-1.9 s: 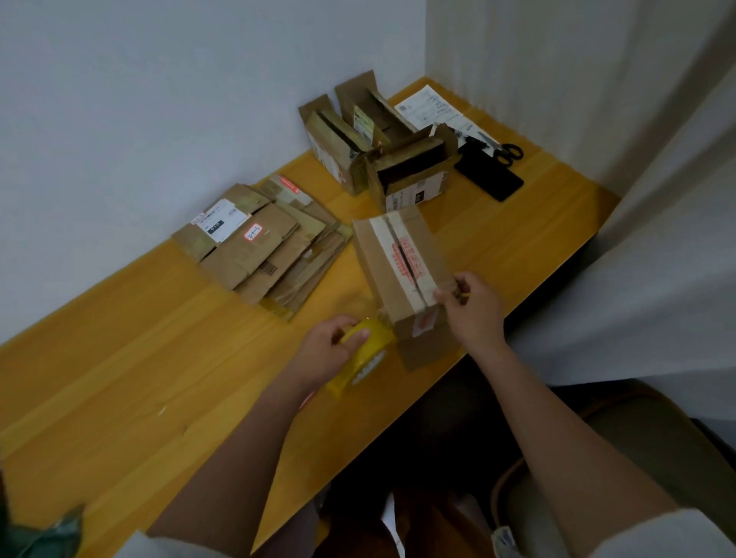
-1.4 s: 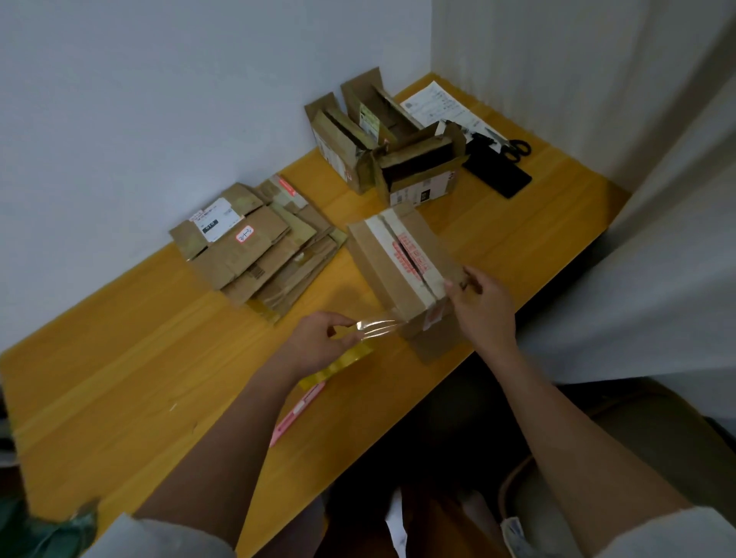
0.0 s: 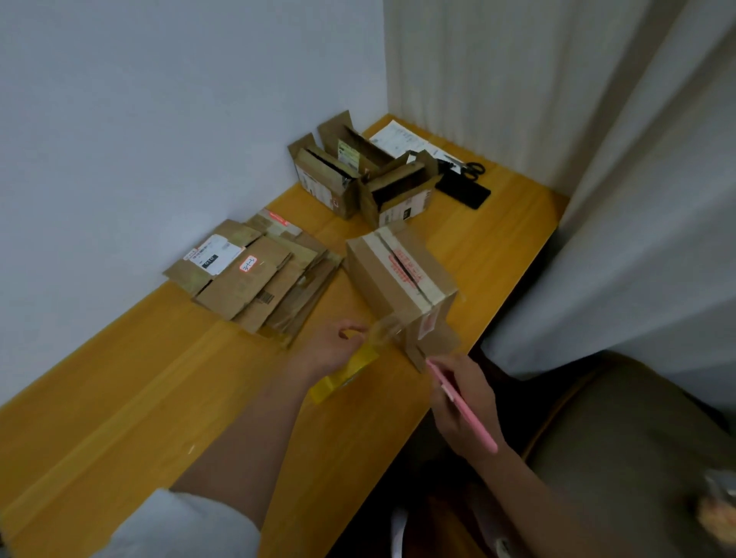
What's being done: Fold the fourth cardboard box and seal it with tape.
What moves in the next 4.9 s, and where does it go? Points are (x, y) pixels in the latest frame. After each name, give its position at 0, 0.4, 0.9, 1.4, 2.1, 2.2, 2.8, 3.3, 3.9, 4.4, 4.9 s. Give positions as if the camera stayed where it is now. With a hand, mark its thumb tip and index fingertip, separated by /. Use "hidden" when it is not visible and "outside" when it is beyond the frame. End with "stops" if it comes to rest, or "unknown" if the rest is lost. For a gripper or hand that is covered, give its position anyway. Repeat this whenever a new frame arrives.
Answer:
yellow tape roll: (344, 373) (350, 377) (348, 378) (347, 378) (336, 381) (330, 387) (257, 461) (208, 456) (195, 470) (170, 478) (170, 478)
pink utility knife: (460, 405) (433, 371) (434, 366) (426, 354) (423, 344) (416, 357) (340, 414) stops
left hand: (364, 328)/(370, 328) (369, 330)/(376, 333) (364, 335)/(370, 338) (362, 337)/(369, 340) (344, 346)/(350, 348) (336, 353)/(342, 356) (261, 422)/(266, 426) (200, 493)/(157, 435) (208, 462)/(219, 421) (241, 410)/(246, 404) (391, 313)/(396, 332)
right hand: (431, 374)/(428, 361) (405, 349)/(400, 339) (406, 354)/(411, 354) (396, 341)/(398, 340) (401, 340)/(404, 345) (393, 348)/(390, 343) (283, 410)/(284, 410) (244, 423)/(245, 433) (237, 436)/(256, 450) (295, 369)/(300, 371) (456, 286)/(447, 277)

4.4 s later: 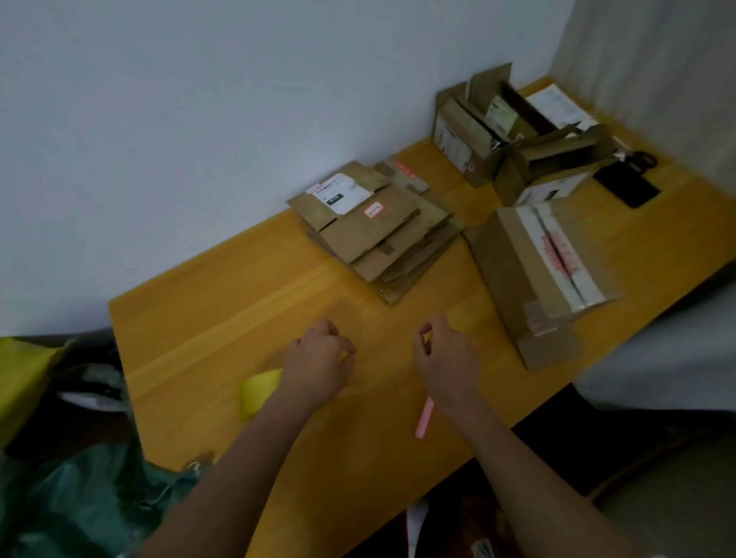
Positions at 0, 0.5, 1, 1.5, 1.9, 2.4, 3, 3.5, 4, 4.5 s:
left hand: (355, 352)/(357, 347) (543, 302)/(552, 325) (566, 322)/(535, 267) (534, 311)/(543, 298) (524, 311)/(535, 300) (525, 312)/(530, 302) (528, 311)/(543, 312) (542, 311)/(528, 311) (514, 338)/(531, 276) (510, 282)/(529, 258)
right hand: (416, 329)/(421, 333) (629, 292)/(617, 278) (603, 309)/(605, 276) (596, 314)/(603, 291) (613, 318)/(606, 296) (605, 321)/(605, 296) (605, 323)/(606, 290) (603, 319)/(604, 302) (594, 318)/(604, 302) (592, 316)/(589, 320)

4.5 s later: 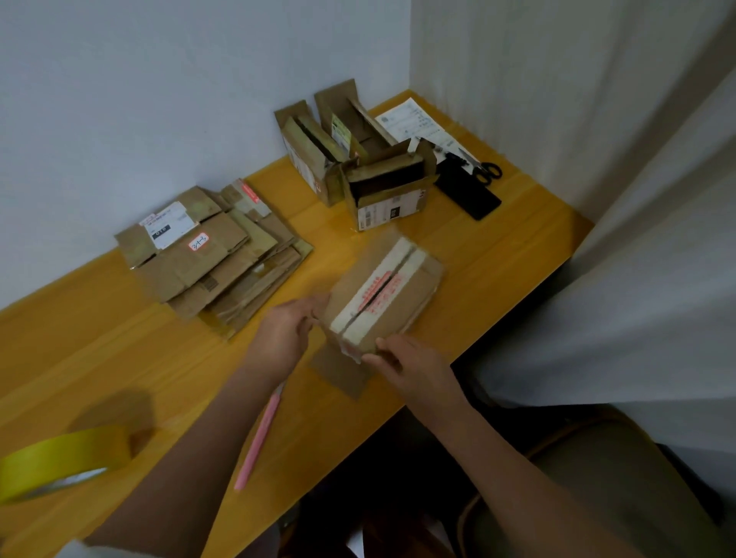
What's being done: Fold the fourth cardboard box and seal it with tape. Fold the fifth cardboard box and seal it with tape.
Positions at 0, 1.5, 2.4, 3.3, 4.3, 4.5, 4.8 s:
cardboard box with white and red printed tape: (377, 301) (361, 313) (369, 299) (370, 304) (16, 260) outside (39, 280)
left hand: (310, 316)/(328, 289) (314, 302)/(309, 322) (310, 312)/(312, 303) (275, 287)/(282, 277) outside outside (14, 356)/(12, 357)
right hand: (368, 350)/(380, 350) (406, 275)/(411, 297) (426, 304)/(433, 310) (430, 283)/(441, 273) (30, 182)/(9, 152) (116, 221)/(104, 207) (207, 243)/(214, 224)

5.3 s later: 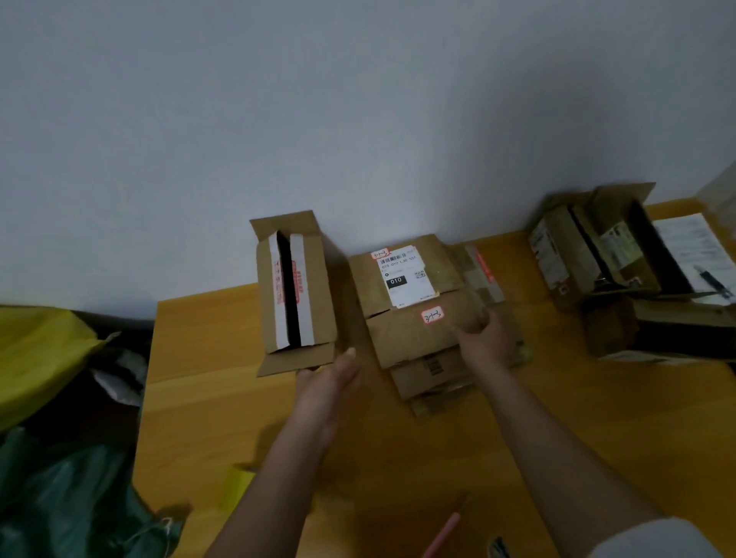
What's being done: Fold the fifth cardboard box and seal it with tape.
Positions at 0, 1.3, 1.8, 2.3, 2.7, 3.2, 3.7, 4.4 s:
small cardboard box with white shipping label: (416, 301) (568, 455) (577, 500) (589, 505) (578, 526) (575, 507) (566, 485) (560, 492)
left hand: (358, 355)/(331, 363) (537, 463)/(510, 421) (564, 503)/(555, 471) (571, 546)/(552, 529) (562, 527)/(541, 486) (562, 510)/(556, 458) (537, 490)/(532, 449) (545, 490)/(551, 452)
right hand: (450, 325)/(480, 307) (655, 496)/(663, 442) (624, 504)/(651, 482) (669, 497)/(649, 478) (673, 518)/(631, 506) (642, 521)/(633, 492) (632, 487)/(618, 459) (619, 481)/(612, 479)

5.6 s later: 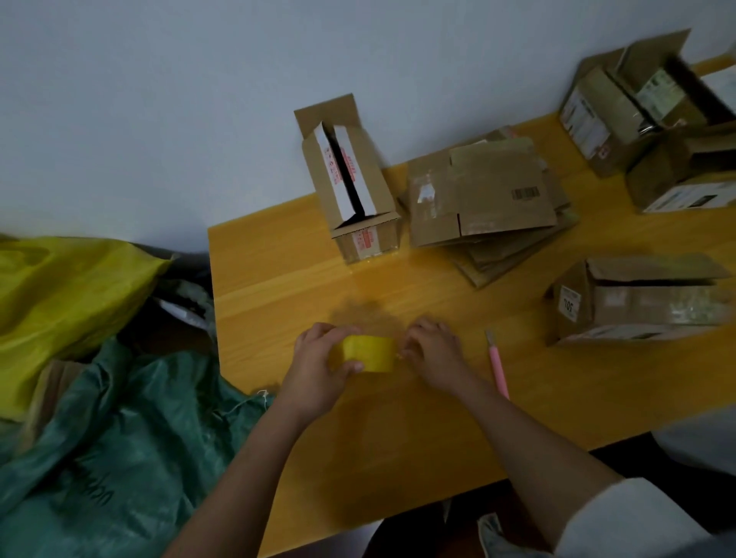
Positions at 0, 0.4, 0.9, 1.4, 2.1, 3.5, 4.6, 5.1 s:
yellow tape roll: (369, 353) (382, 365) (497, 342) (602, 280) (552, 276) (551, 302) (551, 310) (552, 315)
small cardboard box with white shipping label: (638, 299) (638, 299) (638, 299) (638, 299) (645, 301) (651, 308) stops
left hand: (363, 359)/(362, 328) (376, 389)/(369, 373) (502, 316)/(448, 329) (632, 250)/(578, 243) (639, 250)/(591, 253) (634, 280)/(633, 266) (637, 281)/(605, 262) (638, 286)/(607, 266)
right hand: (403, 349)/(402, 349) (420, 328)/(413, 331) (569, 312)/(574, 316) outside outside/(735, 261) (734, 267)/outside (713, 263)/(734, 258) (732, 258)/(726, 269)

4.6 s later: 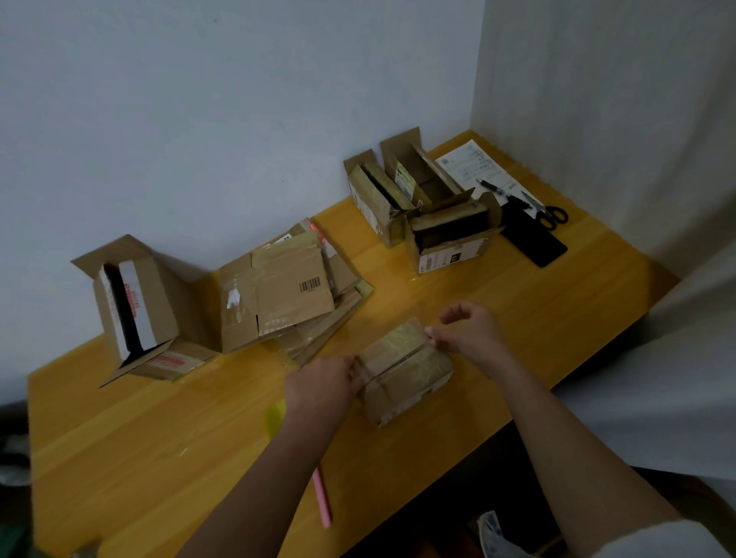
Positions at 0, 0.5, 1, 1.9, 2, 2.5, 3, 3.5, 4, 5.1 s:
yellow tape roll: (281, 419) (282, 423) (282, 425) (284, 423) (292, 420) (330, 409) (313, 477) (333, 467) (349, 459) (332, 478)
small cardboard box with white shipping label: (403, 372) (406, 372) (404, 372) (398, 374) (394, 372) (393, 373) (385, 382) (384, 379) (393, 361) (389, 367)
left hand: (366, 364)/(353, 347) (368, 368)/(356, 350) (370, 370)/(356, 347) (377, 384)/(357, 348) (373, 398)/(355, 349) (340, 388)/(332, 373) (346, 405)/(345, 406) (353, 408)/(347, 405) (361, 393)/(350, 395) (325, 434)/(306, 475)
right hand: (426, 330)/(440, 322) (437, 324)/(445, 329) (432, 327)/(432, 344) (415, 341)/(428, 327) (415, 343)/(422, 316) (373, 366)/(389, 327) (373, 366)/(378, 328) (365, 371)/(373, 330) (358, 369)/(375, 318) (350, 388)/(376, 335)

